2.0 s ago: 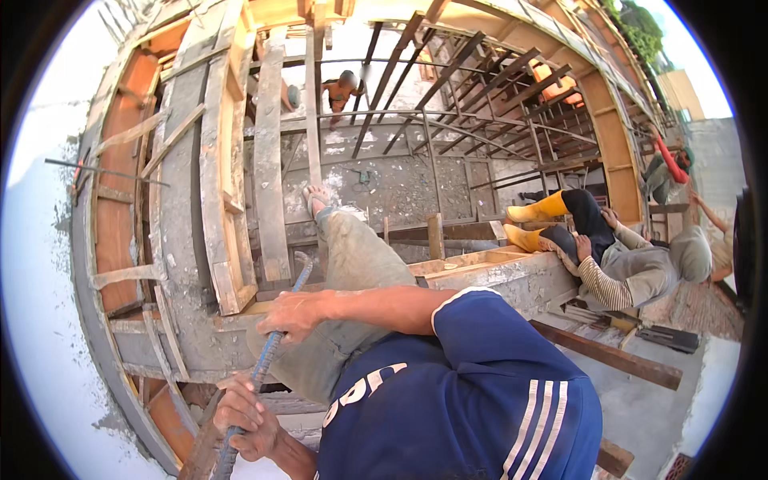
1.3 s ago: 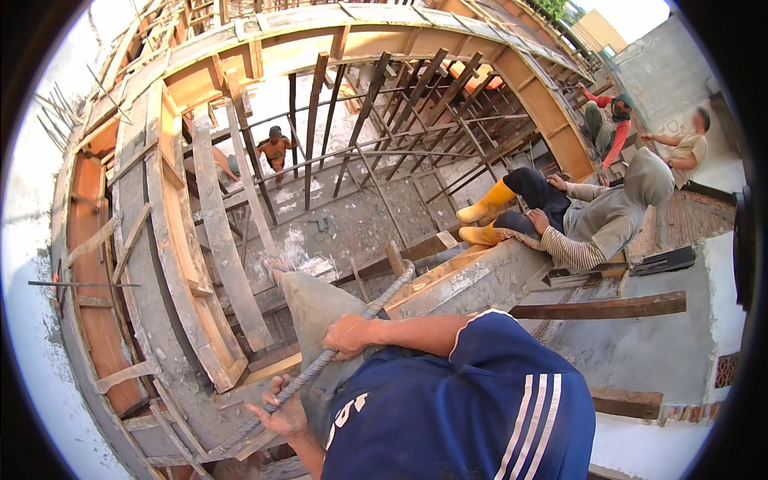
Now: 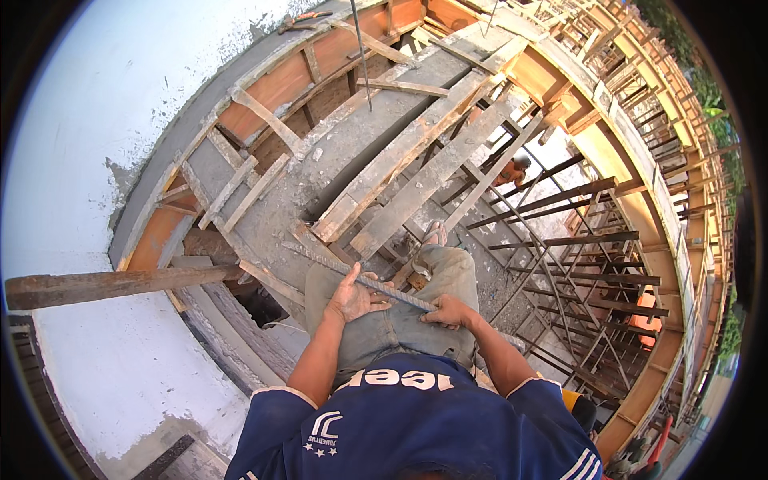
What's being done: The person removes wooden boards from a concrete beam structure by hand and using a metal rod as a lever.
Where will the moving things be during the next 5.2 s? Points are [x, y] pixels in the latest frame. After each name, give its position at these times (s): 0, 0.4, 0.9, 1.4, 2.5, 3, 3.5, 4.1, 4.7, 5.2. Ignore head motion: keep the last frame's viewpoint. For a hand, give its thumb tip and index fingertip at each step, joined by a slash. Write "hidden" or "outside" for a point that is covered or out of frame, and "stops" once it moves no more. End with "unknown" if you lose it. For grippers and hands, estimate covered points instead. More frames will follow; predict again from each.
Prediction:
ribbed metal crowbar rod: [390, 292] [390, 288] [392, 279] [398, 274] [423, 276] [414, 278] [413, 273] stops
left hand: [355, 261]/[375, 276] [359, 260]/[380, 274] [359, 257]/[385, 262] [359, 257]/[375, 260] [353, 256]/[383, 258] [341, 253]/[368, 256] stops
right hand: [422, 319]/[435, 322] [425, 317]/[438, 320] [425, 312]/[438, 315] [421, 305]/[437, 312] [425, 295]/[441, 307] [408, 293]/[423, 301] stops

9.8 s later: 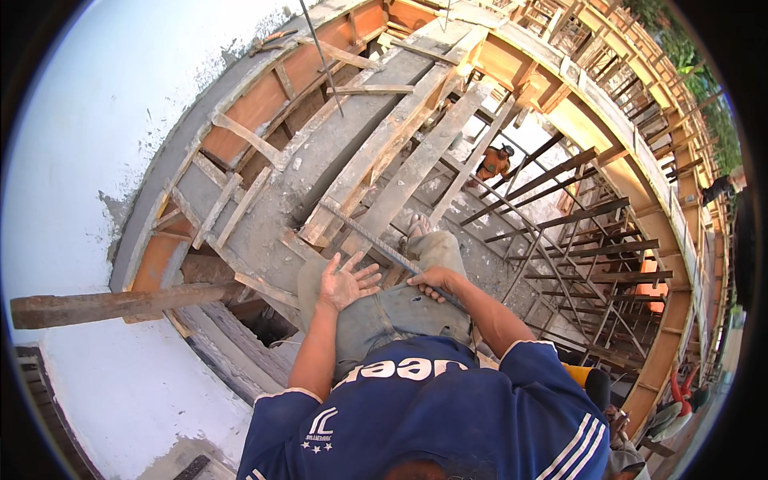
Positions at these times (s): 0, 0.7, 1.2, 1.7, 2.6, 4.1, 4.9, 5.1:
left hand: [337, 253]/[364, 253] [342, 250]/[369, 251] [345, 250]/[371, 251] [337, 249]/[365, 249] [328, 254]/[352, 258] [367, 254]/[348, 248] [333, 274]/[299, 270] [336, 269]/[301, 272]
right hand: [408, 282]/[424, 288] [414, 282]/[430, 286] [417, 282]/[433, 286] [411, 281]/[426, 287] [391, 284]/[402, 293] [402, 289]/[418, 297] [412, 287]/[430, 295] [416, 285]/[436, 293]

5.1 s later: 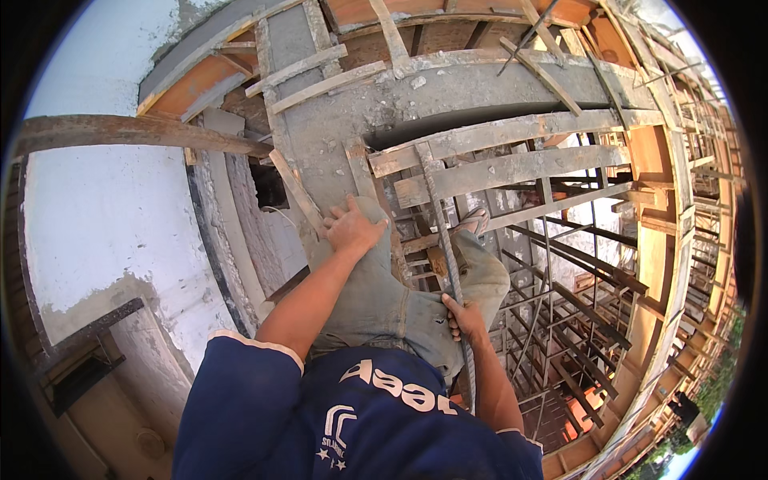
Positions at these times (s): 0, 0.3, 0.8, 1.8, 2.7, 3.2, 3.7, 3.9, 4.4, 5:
ribbed metal crowbar rod: [450, 264] [456, 270] [460, 270] [465, 268] [452, 273] [441, 278] stops
left hand: [384, 223]/[345, 197] [385, 221]/[349, 201] [386, 223]/[350, 203] [385, 223]/[349, 203] [377, 219]/[344, 196] [371, 210]/[338, 193] [368, 210]/[335, 198] [370, 211]/[337, 191] [399, 236]/[408, 213] [405, 228]/[406, 199]
right hand: [445, 296]/[455, 315] [450, 299]/[460, 320] [453, 302]/[462, 323] [457, 299]/[467, 320] [441, 294]/[451, 316] [427, 287]/[433, 306] stops

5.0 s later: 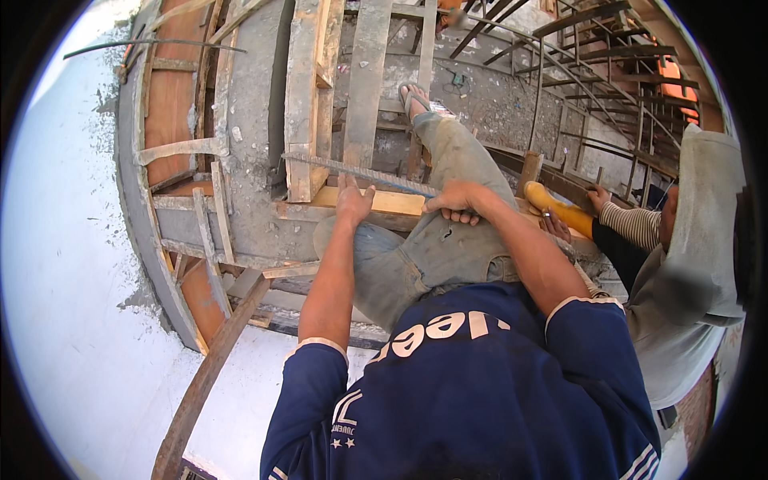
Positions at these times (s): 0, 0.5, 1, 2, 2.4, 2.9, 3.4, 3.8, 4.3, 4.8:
ribbed metal crowbar rod: [420, 188] [420, 185] [381, 192] [244, 203] [197, 234] [233, 250] [270, 242] [232, 245] [210, 238] [207, 237]
left hand: [373, 189]/[349, 174] [349, 222]/[319, 214] [425, 220]/[420, 187] [278, 166]/[265, 172] [207, 288]/[210, 254] [200, 269]/[224, 237] [253, 282]/[279, 258] [203, 298]/[210, 261] [190, 244]/[182, 245] [199, 230]/[199, 229]
right hand: [425, 211]/[449, 215] [429, 209]/[453, 212] [437, 233]/[438, 211] [155, 214]/[198, 224] [183, 248]/[216, 244] [223, 284]/[226, 267] [279, 292]/[276, 277] [223, 282]/[231, 271] [197, 273]/[208, 262] [200, 254]/[211, 249]

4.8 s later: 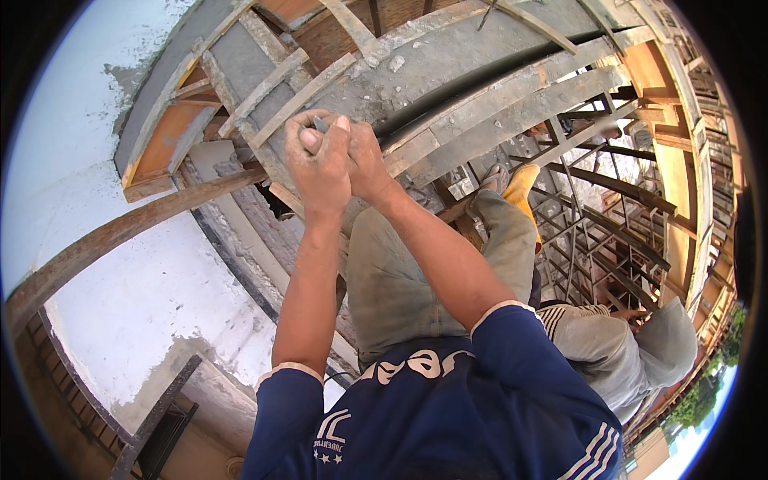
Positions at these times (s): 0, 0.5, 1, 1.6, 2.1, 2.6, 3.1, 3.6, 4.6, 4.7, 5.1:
ribbed metal crowbar rod: [330, 130] hidden hidden [344, 122] [342, 119] [346, 121] [345, 121] [341, 118] [349, 125] [342, 126] [371, 131]
left hand: [339, 116]/[328, 111] [333, 64]/[317, 60] [312, 64]/[288, 56] [287, 61]/[278, 53] [281, 59]/[275, 51] [280, 61]/[277, 53] [284, 60]/[279, 52] [273, 52]/[271, 45] [281, 67]/[277, 55] [279, 71]/[276, 60] [312, 70]/[305, 60]
right hand: [306, 136]/[310, 140] [303, 78]/[308, 92] [289, 96]/[301, 91] [281, 92]/[288, 91] [281, 92]/[287, 90] [279, 93]/[288, 92] [278, 93]/[286, 91] [269, 84]/[280, 85] [276, 97]/[282, 92] [271, 100]/[278, 95] [296, 94]/[297, 88]

